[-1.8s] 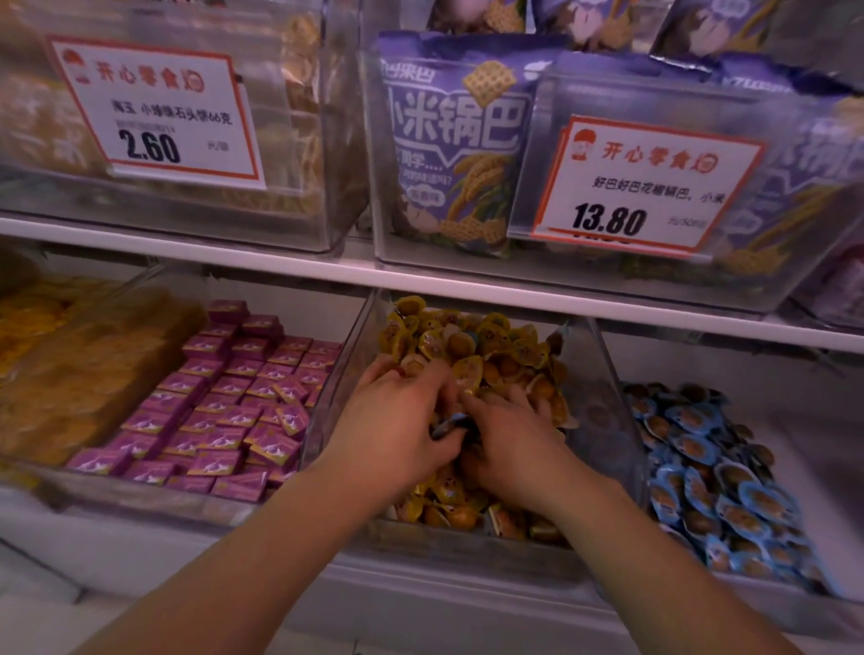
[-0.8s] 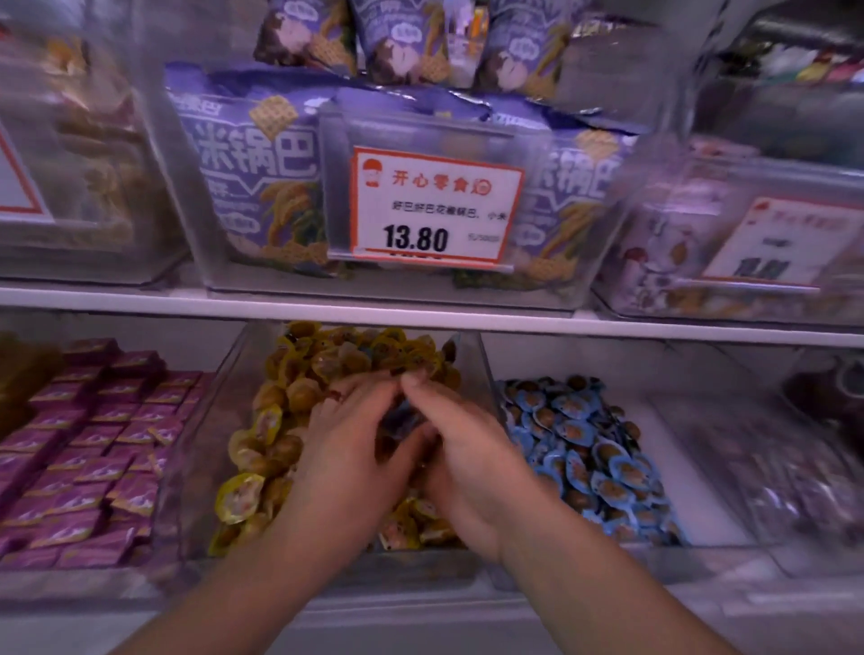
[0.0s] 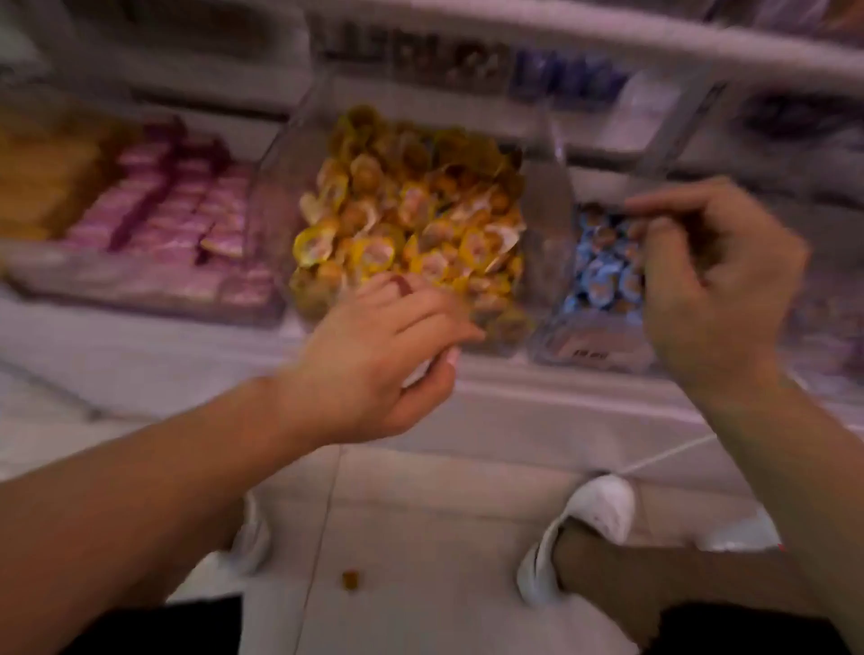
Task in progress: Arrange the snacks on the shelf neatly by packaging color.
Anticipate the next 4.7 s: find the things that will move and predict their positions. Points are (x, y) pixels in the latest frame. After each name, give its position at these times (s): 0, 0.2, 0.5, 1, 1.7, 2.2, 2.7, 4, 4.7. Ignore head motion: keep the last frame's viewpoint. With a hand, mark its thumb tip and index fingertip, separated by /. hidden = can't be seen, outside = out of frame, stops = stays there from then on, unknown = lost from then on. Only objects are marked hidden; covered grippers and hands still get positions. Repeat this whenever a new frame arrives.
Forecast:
small yellow snack cup: (351, 581) (351, 581) (351, 581) (342, 545) hidden hidden hidden hidden hidden
left hand: (456, 340)/(474, 330) (354, 497)/(358, 463) (288, 497)/(291, 470) (287, 484)/(293, 461) (384, 200)/(404, 193) (407, 295)/(411, 261) (435, 294)/(448, 292) (460, 291)/(446, 306) (348, 155)/(387, 185)
right hand: (664, 216)/(631, 198) (389, 448)/(374, 436) (352, 568)/(343, 532) (345, 549)/(343, 540) (521, 237)/(493, 198) (437, 292)/(441, 319) (488, 195)/(444, 202) (499, 229)/(468, 232) (433, 336)/(442, 307)

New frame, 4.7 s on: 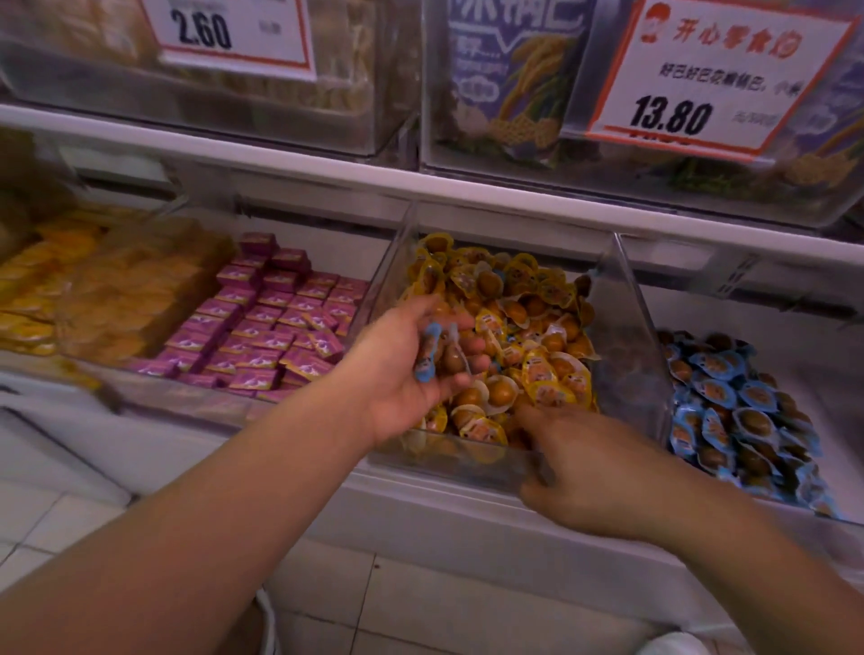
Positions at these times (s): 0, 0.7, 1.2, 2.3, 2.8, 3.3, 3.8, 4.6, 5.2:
bunch of blue snack cups: (439, 351) (486, 346) (613, 367) hidden hidden hidden hidden hidden hidden
blue snack cup: hidden (550, 367) (602, 317) hidden hidden hidden hidden hidden hidden
bunch of blue snack cups: hidden hidden hidden hidden hidden hidden hidden (576, 385) (558, 347)
left hand: (442, 295)/(478, 325) (485, 324)/(491, 304) (620, 376)/(607, 288) (467, 390)/(489, 355) (431, 383)/(492, 368) (449, 373)/(499, 364) (451, 370)/(498, 359) (511, 411)/(504, 404) (487, 334)/(479, 321)
right hand: (517, 481)/(526, 448) (544, 350)/(531, 352) (598, 314)/(575, 319) (497, 413)/(512, 448) (470, 421)/(462, 449) unknown

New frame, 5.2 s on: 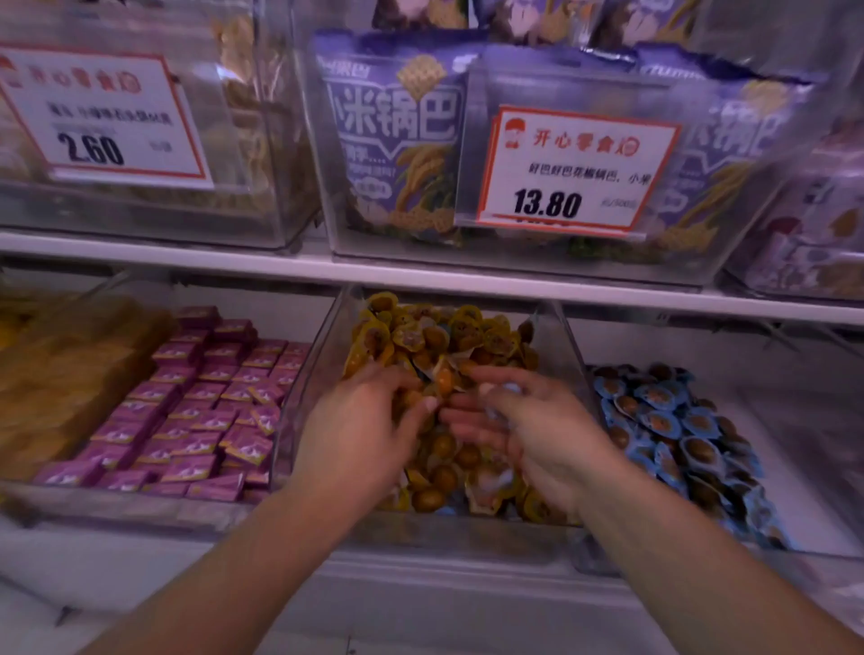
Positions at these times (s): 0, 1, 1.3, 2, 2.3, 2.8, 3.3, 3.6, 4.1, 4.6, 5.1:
bunch of blue snack cups: hidden (449, 501) (418, 456) (542, 389) (675, 399) hidden hidden hidden hidden hidden hidden
left hand: (430, 397)/(423, 383) (459, 560)/(479, 508) (478, 444)/(458, 432) (486, 379)/(501, 346) (505, 457)/(521, 433) (477, 473)/(471, 439) (491, 516)/(510, 501) (485, 503)/(510, 462) (491, 502)/(491, 491) (440, 387)/(428, 399) (456, 419)/(448, 359)
right hand: (479, 387)/(466, 375) (504, 417)/(472, 392) (509, 395)/(483, 383) (541, 365)/(522, 358) (676, 380)/(661, 372) (598, 395)/(581, 385) (602, 393)/(579, 383) (602, 393)/(580, 382) (599, 393)/(580, 382) (504, 467)/(494, 465) (449, 401)/(431, 391)

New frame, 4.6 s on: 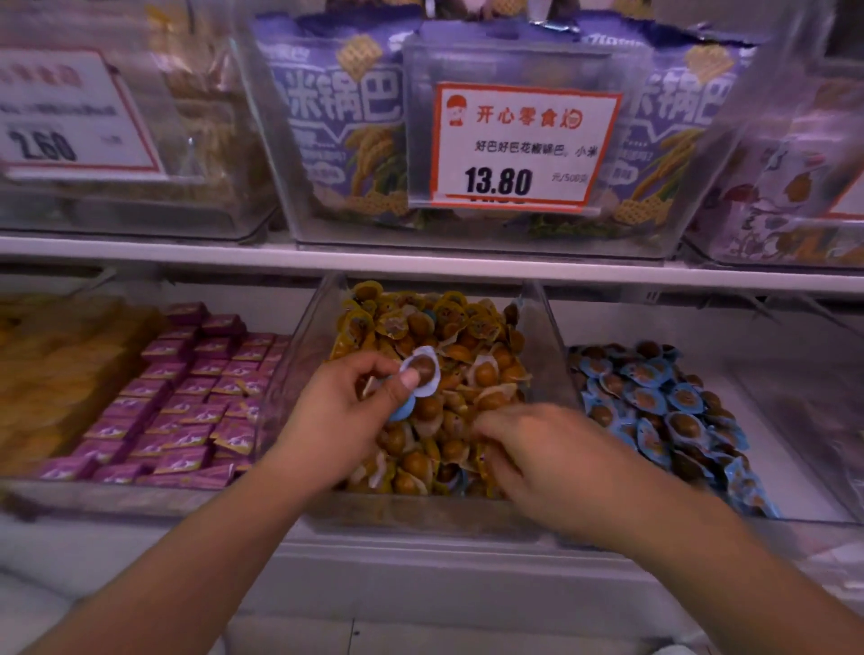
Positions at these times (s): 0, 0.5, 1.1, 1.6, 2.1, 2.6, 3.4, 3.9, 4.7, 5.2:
bunch of blue snack cups: (416, 378) (422, 392) (650, 390) hidden hidden hidden hidden hidden hidden hidden
blue snack cup: hidden hidden hidden hidden (552, 354) (666, 365) hidden hidden hidden hidden
blue snack cup: hidden hidden hidden hidden hidden hidden hidden hidden (502, 461) (344, 417)
left hand: (416, 371)/(406, 384) (430, 401)/(423, 343) (553, 491)/(532, 482) (523, 499)/(517, 455) (547, 375)/(543, 352) (508, 395)/(529, 391) (512, 473)/(509, 469) (540, 494)/(540, 493) (527, 445)/(515, 464) (373, 410)/(378, 385)
right hand: (481, 446)/(472, 445) (426, 384)/(409, 376) (623, 343)/(611, 361) (583, 396)/(588, 398) (597, 353)/(574, 343) (670, 323)/(655, 324) (622, 318)/(590, 318) (543, 364)/(521, 369) (552, 359)/(527, 361) (398, 382)/(388, 349)

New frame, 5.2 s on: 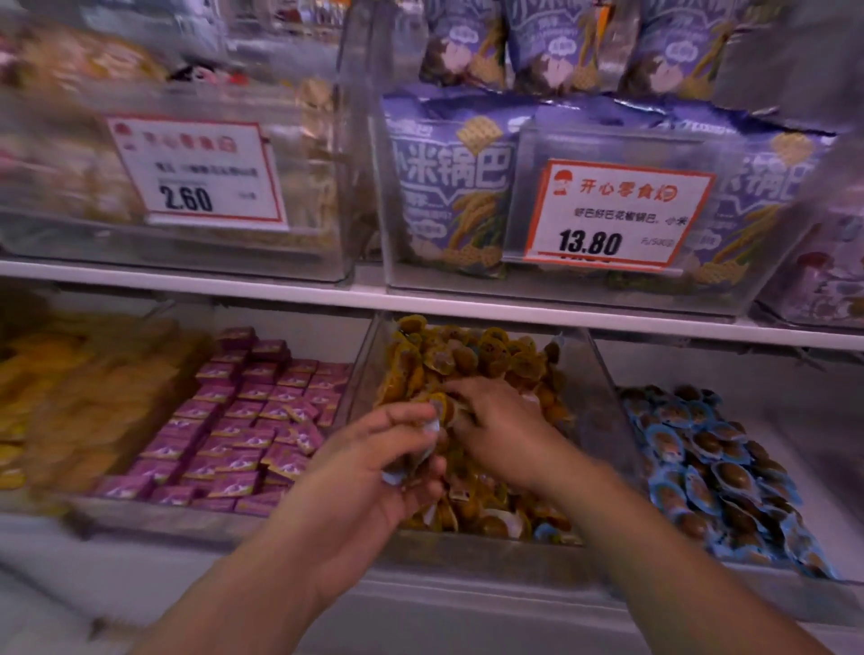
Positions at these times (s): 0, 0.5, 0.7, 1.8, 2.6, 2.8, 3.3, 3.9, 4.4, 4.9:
blue snack cup: (416, 451) (421, 437) (420, 435) (425, 423) (550, 431) (667, 383) hidden hidden hidden hidden
left hand: (445, 446)/(448, 421) (424, 427)/(428, 408) (421, 426)/(422, 407) (424, 400)/(437, 390) (569, 433)/(536, 353) (533, 413)/(543, 383) (480, 427)/(494, 411) (366, 465)/(384, 418) (373, 419)/(396, 381) (382, 426)/(407, 408)
right hand: (447, 415)/(436, 382) (412, 424)/(424, 373) (448, 466)/(438, 447) (462, 427)/(457, 382) (531, 391)/(513, 387) (629, 350)/(634, 345) (673, 339)/(650, 347) (403, 465)/(386, 421) (480, 403)/(478, 402) (434, 442)/(449, 384)

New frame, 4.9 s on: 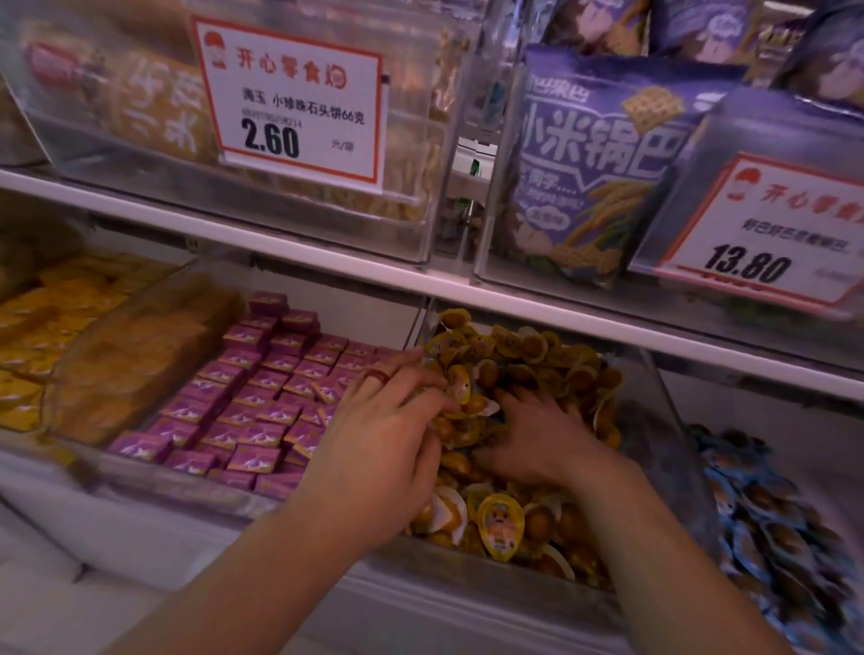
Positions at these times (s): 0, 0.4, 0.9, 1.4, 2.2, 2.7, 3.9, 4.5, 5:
bunch of blue snack cups: hidden hidden hidden (566, 489) (519, 469) (533, 425) hidden hidden hidden
blue snack cup: hidden hidden hidden hidden hidden hidden (569, 483) (562, 454) (557, 434)
left hand: (426, 429)/(453, 412) (432, 425)/(454, 417) (437, 404)/(466, 397) (517, 455)/(510, 403) (535, 485)/(539, 456) (506, 402)/(513, 401) (485, 431)/(509, 424) (488, 462)/(506, 423) (490, 448)/(512, 427)
right hand: (467, 450)/(485, 388) (447, 453)/(457, 402) (470, 427)/(479, 420) (565, 434)/(542, 417) (557, 508)/(525, 439) (567, 425)/(544, 404) (605, 422)/(578, 394) (512, 470)/(501, 457) (554, 430)/(554, 418)

